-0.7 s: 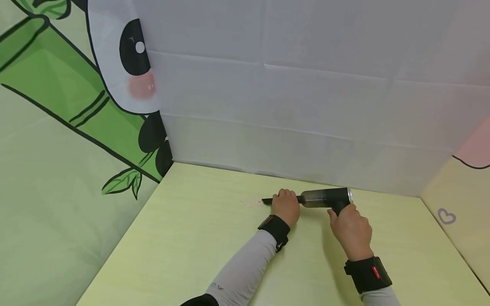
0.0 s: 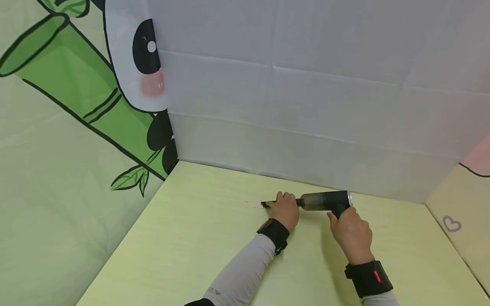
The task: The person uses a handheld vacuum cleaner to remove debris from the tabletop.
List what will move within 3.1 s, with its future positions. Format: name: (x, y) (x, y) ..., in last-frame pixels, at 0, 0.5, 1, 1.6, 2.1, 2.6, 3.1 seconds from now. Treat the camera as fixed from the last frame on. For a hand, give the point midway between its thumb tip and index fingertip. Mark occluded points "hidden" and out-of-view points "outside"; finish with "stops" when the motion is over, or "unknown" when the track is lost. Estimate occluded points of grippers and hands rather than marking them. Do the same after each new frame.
left hand: (285, 204) (287, 206) (286, 207) (285, 204) (279, 204) stops

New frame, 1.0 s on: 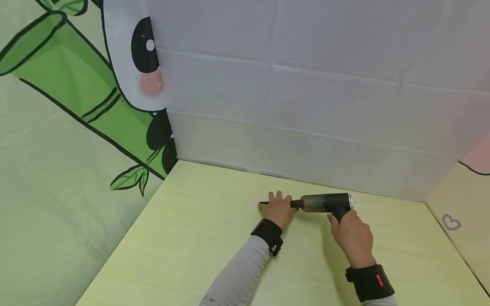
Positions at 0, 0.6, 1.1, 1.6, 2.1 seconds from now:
left hand: (286, 206) (285, 203) (279, 203) stops

